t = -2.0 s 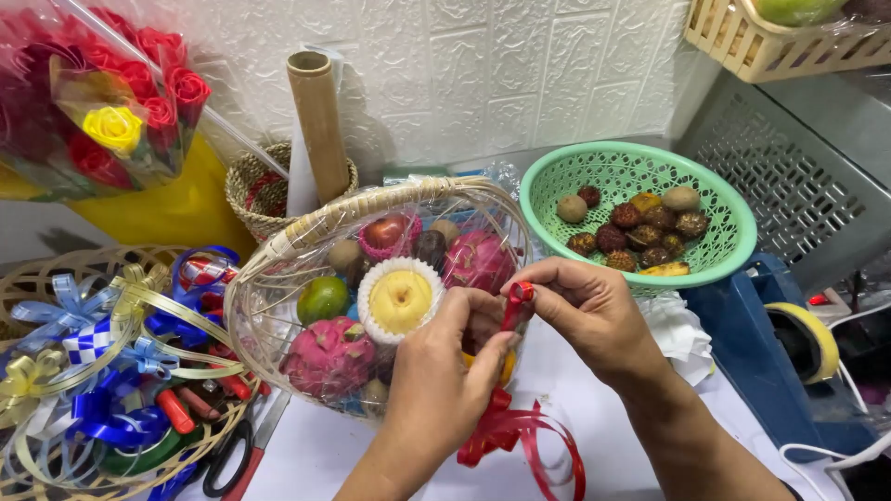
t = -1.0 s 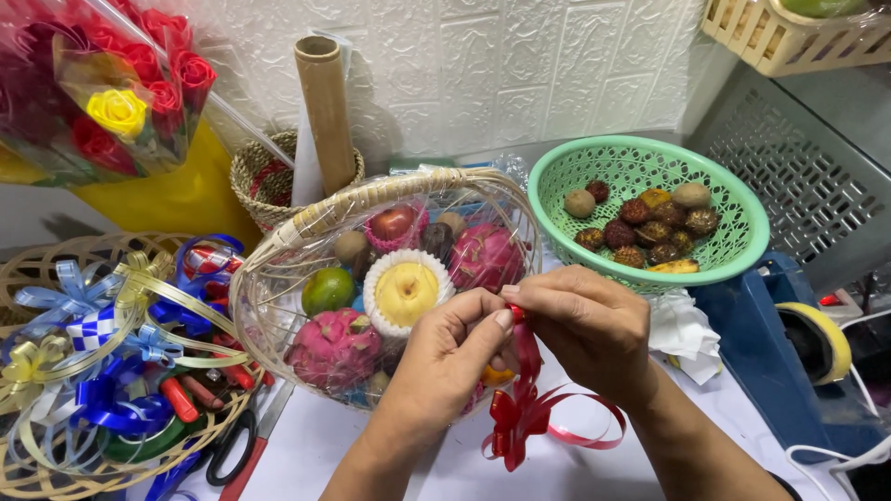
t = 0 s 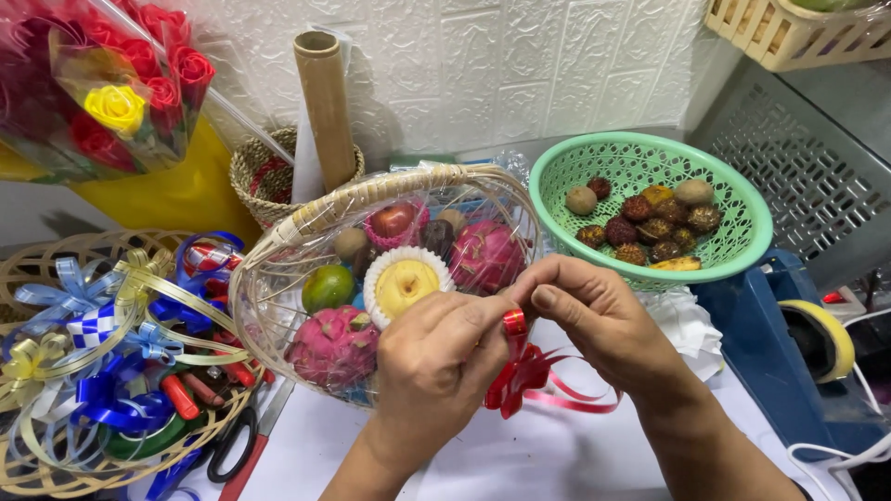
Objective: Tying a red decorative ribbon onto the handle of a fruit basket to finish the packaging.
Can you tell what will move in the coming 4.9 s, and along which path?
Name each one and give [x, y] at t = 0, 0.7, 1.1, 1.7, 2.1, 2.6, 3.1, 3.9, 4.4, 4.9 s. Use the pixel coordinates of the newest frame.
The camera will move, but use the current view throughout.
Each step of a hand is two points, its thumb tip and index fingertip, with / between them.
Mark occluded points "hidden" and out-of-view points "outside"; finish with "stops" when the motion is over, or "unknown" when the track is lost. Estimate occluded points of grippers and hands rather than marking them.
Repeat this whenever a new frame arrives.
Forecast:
red decorative ribbon bow: [523, 373] [516, 397] [519, 364] [528, 363] [505, 379] [506, 404] [508, 351] [514, 367] [515, 373] [515, 334]
left hand: [499, 317]/[519, 291] [515, 322]/[525, 302] [494, 305]/[500, 301] [511, 309]/[524, 315] [510, 308]/[519, 312] [507, 321]/[509, 327] [498, 314]/[510, 313] [497, 309]/[505, 296] [507, 313]/[518, 289] [497, 308]/[502, 313]
right hand: [537, 294]/[513, 304] [529, 317]/[519, 314] [533, 291]/[522, 288] [535, 292]/[530, 289] [524, 301]/[525, 294] [525, 327]/[508, 312] [530, 290]/[516, 289] [524, 315]/[504, 305] [520, 313]/[514, 309] [528, 305]/[515, 293]

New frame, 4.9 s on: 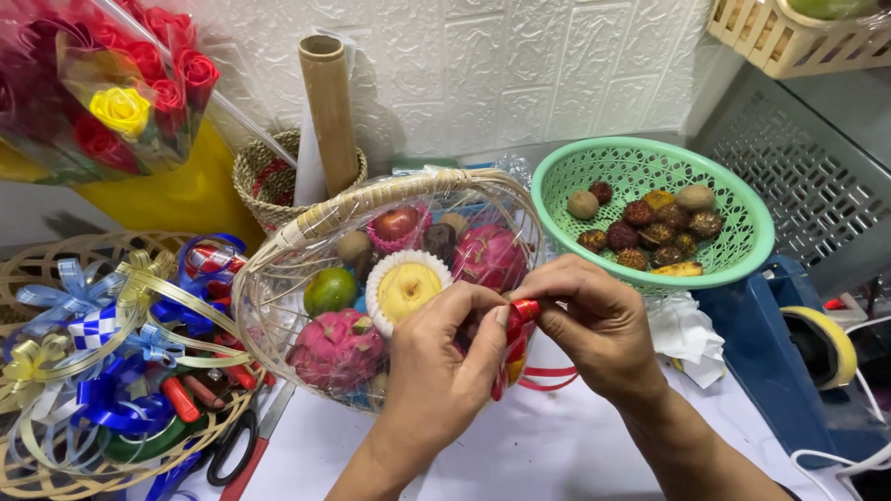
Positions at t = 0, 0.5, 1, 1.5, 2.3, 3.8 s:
red decorative ribbon bow: [518, 338] [528, 377] [519, 348] [524, 348] [502, 340] [527, 322]
left hand: [500, 312]/[505, 317] [503, 323]/[509, 346] [498, 320]/[498, 326] [511, 317]/[492, 339] [445, 315]/[455, 313] [516, 339]/[522, 289]
right hand: [531, 309]/[518, 296] [522, 321]/[518, 310] [544, 311]/[511, 292] [522, 323]/[516, 309] [587, 301]/[572, 252] [604, 303]/[550, 271]

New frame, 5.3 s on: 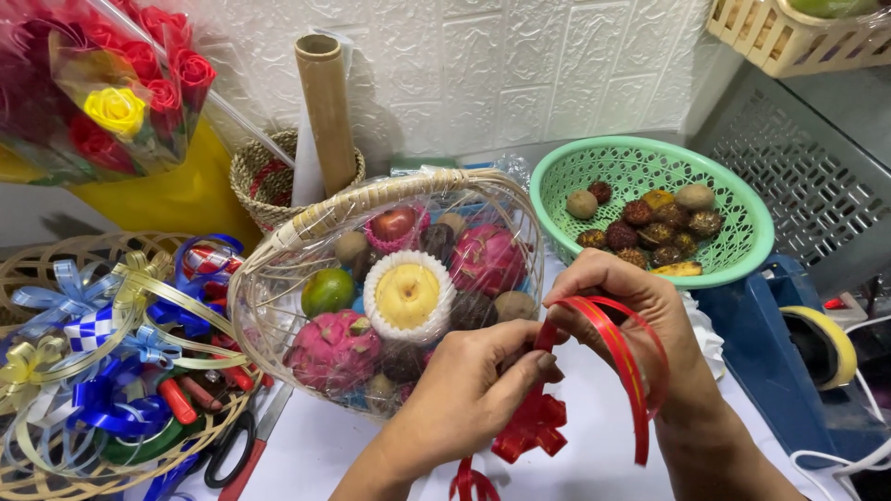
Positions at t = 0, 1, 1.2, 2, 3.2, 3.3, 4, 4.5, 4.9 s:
red decorative ribbon bow: [543, 390] [528, 383] [528, 383] [537, 392] [516, 403] [517, 407] [514, 419] [520, 399] [516, 394]
left hand: [544, 356]/[560, 357] [542, 343]/[559, 338] [534, 336]/[547, 344] [533, 347]/[545, 354] [521, 324]/[531, 333] [525, 327]/[533, 339] [533, 337]/[542, 328] [531, 327]/[535, 333] [529, 315]/[531, 330]
right hand: [550, 316]/[557, 307] [559, 311]/[552, 285] [563, 294]/[541, 294] [547, 308]/[525, 299] [550, 324]/[545, 289] [550, 325]/[548, 290] [548, 317]/[550, 295] [543, 308]/[541, 290] [547, 309]/[534, 299]

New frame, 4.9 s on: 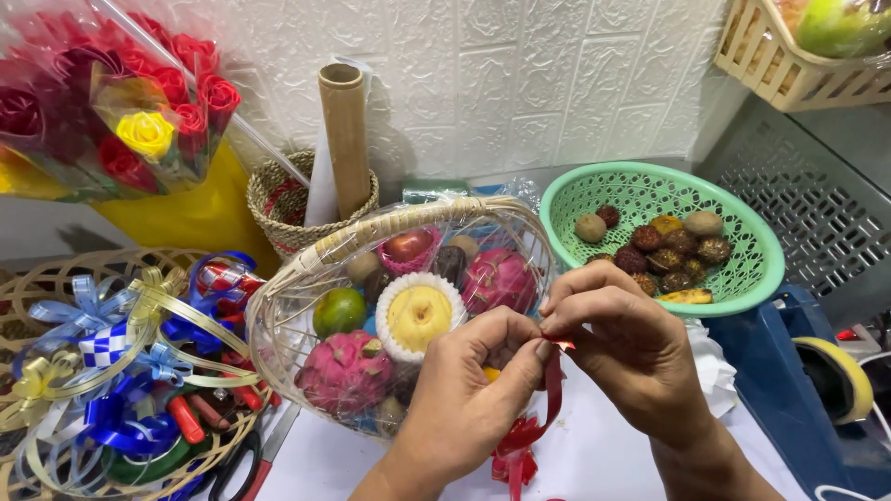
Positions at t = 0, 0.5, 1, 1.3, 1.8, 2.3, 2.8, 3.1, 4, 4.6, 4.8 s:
left hand: [546, 344]/[548, 359] [550, 352]/[548, 367] [542, 348]/[538, 371] [542, 349]/[532, 370] [539, 350]/[534, 369] [551, 353]/[556, 356] [548, 346]/[560, 338] [544, 345]/[556, 343] [532, 338]/[543, 336] [529, 340]/[543, 339] [526, 339]/[539, 342]
right hand: [564, 339]/[552, 329] [560, 338]/[557, 324] [556, 346]/[548, 332] [553, 352]/[542, 341] [555, 328]/[543, 318] [559, 321]/[555, 315] [558, 326]/[555, 319] [556, 333]/[551, 326] [559, 337]/[532, 318] [603, 358]/[544, 323] [585, 356]/[546, 318]

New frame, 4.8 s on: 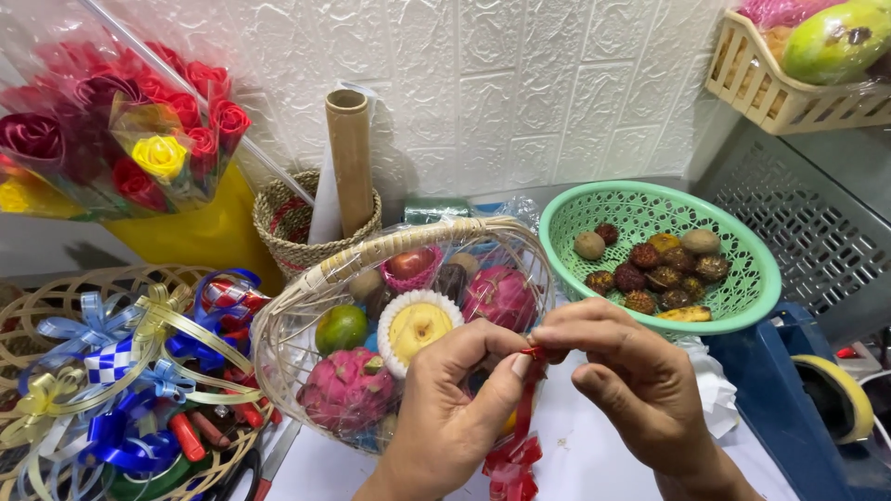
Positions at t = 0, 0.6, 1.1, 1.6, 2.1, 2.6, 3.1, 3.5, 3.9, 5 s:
red decorative ribbon bow: [522, 443] [524, 443] [525, 440] [522, 458] [518, 463] [518, 464] [518, 456] [520, 446] [518, 452] [533, 444]
left hand: [524, 357]/[537, 360] [525, 353]/[542, 359] [521, 350]/[534, 349] [526, 361]/[538, 335] [537, 354]/[549, 335] [531, 346]/[543, 329] [528, 353]/[543, 340] [528, 354]/[540, 338] [523, 350]/[535, 342] [544, 366]/[553, 365]
right hand: [582, 373]/[544, 336] [551, 347]/[548, 334] [547, 354]/[536, 342] [560, 348]/[535, 354] [562, 355]/[540, 350] [557, 350]/[547, 336] [552, 354]/[553, 346] [552, 358]/[546, 354] [557, 339]/[540, 325] [566, 346]/[564, 344]

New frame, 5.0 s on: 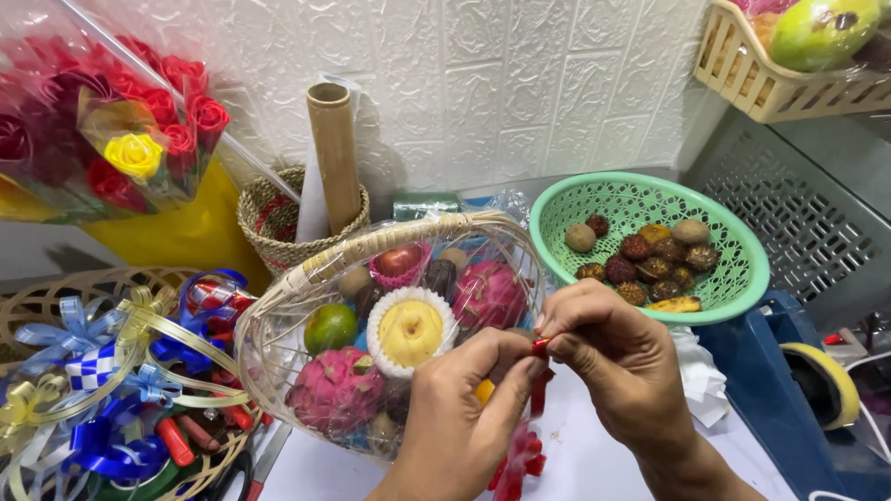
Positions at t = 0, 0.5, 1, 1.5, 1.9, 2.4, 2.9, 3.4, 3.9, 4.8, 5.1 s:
left hand: [534, 363]/[543, 362] [534, 361]/[541, 370] [527, 357]/[535, 367] [528, 357]/[541, 358] [520, 359]/[533, 352] [510, 346]/[522, 326] [522, 349]/[531, 339] [519, 347]/[535, 333] [520, 343]/[530, 312] [532, 358]/[541, 368] [526, 358]/[543, 362]
right hand: [555, 342]/[554, 340] [557, 349]/[546, 347] [563, 350]/[537, 321] [551, 358]/[531, 345] [579, 329]/[549, 326] [559, 339]/[521, 346] [542, 345]/[526, 343] [544, 345]/[526, 342] [547, 336]/[537, 341] [528, 328]/[521, 317] [527, 338]/[525, 321]

